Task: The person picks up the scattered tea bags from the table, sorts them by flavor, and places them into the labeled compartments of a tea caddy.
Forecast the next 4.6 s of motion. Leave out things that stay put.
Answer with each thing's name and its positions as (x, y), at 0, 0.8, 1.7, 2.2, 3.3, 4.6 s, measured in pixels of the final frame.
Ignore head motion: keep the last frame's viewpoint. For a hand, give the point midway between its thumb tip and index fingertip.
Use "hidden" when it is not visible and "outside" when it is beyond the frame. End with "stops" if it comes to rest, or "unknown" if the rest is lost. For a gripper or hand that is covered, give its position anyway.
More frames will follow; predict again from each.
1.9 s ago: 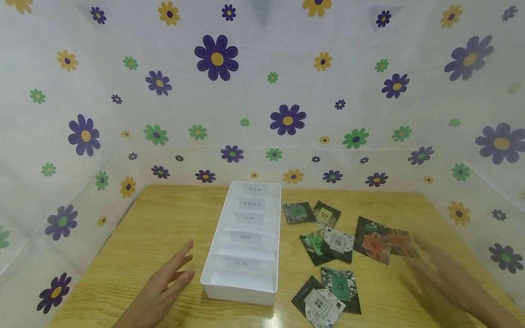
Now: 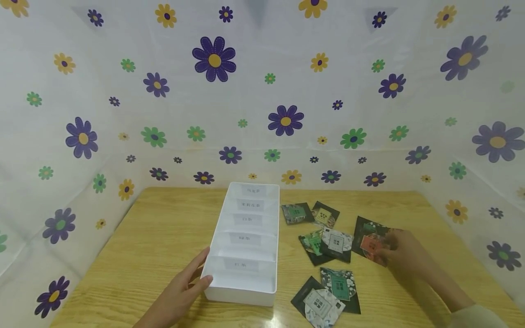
red and black tea bag: (371, 246) (375, 243) (333, 236) (298, 236) (263, 268) (252, 284)
white tea caddy with labeled compartments: (244, 243) (246, 244) (251, 245) stops
left hand: (215, 256) (217, 258) (224, 263) (227, 265) stops
right hand: (375, 247) (380, 237) (340, 230) (309, 224) (260, 246) (255, 270)

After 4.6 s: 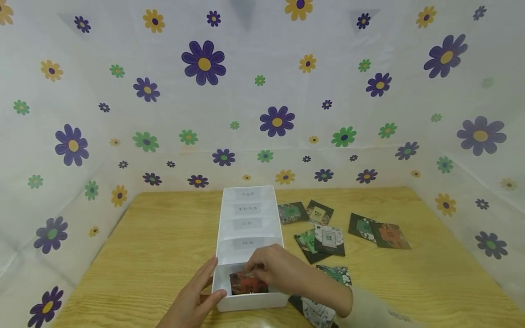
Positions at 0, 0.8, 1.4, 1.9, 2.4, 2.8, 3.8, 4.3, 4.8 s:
red and black tea bag: (390, 236) (390, 236) (390, 236) (390, 236) (390, 236) (390, 236) hidden hidden (385, 227)
right hand: (250, 270) (269, 250) (324, 219) (365, 208) (386, 215) (395, 222) unknown

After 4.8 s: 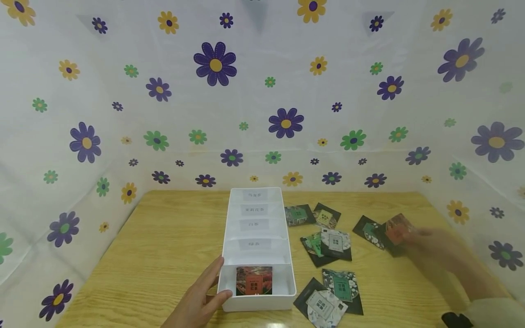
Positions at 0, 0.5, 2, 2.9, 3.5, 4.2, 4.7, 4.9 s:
red and black tea bag: (395, 232) (383, 224) (291, 238) (266, 268) (257, 278) (255, 282) stops
right hand: (400, 232) (393, 223) (302, 229) (275, 252) (270, 262) (270, 270) (270, 261) (279, 249)

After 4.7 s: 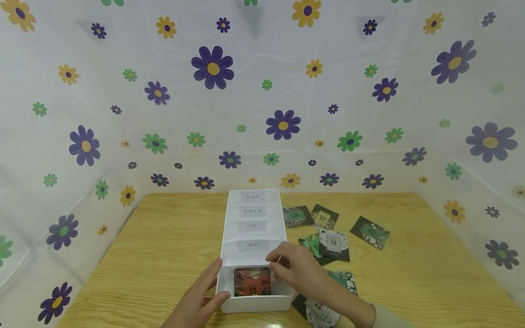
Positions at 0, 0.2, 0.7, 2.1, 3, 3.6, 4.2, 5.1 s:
white and black tea bag: (318, 312) (318, 312) (318, 312) (318, 306) (318, 305) (319, 304) (322, 277) (317, 249)
right hand: (268, 261) (276, 250) (297, 236) (316, 289) (318, 295) (316, 296) (320, 271) (325, 244)

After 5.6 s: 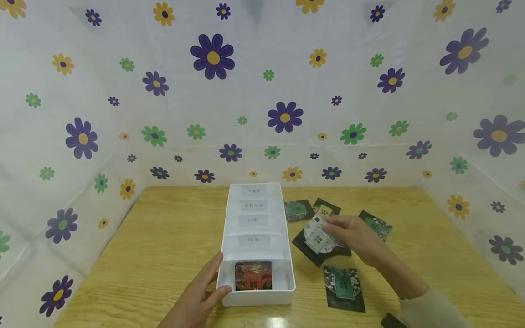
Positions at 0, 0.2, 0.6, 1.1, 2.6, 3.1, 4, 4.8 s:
white and black tea bag: (316, 240) (311, 236) (295, 228) (281, 217) (262, 215) (258, 224) stops
right hand: (321, 223) (317, 220) (304, 211) (288, 199) (267, 197) (261, 210) (264, 214) (282, 206)

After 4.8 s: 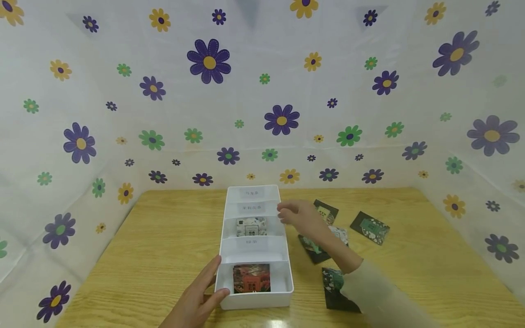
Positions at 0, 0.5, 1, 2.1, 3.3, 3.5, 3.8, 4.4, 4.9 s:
white and black tea bag: (339, 236) (339, 236) (339, 236) (333, 238) (330, 232) (330, 228) (325, 225) (301, 217) (280, 207)
right hand: (280, 208) (320, 208) (342, 224) (338, 233) (336, 225) (336, 223) (335, 222) (313, 213) (292, 204)

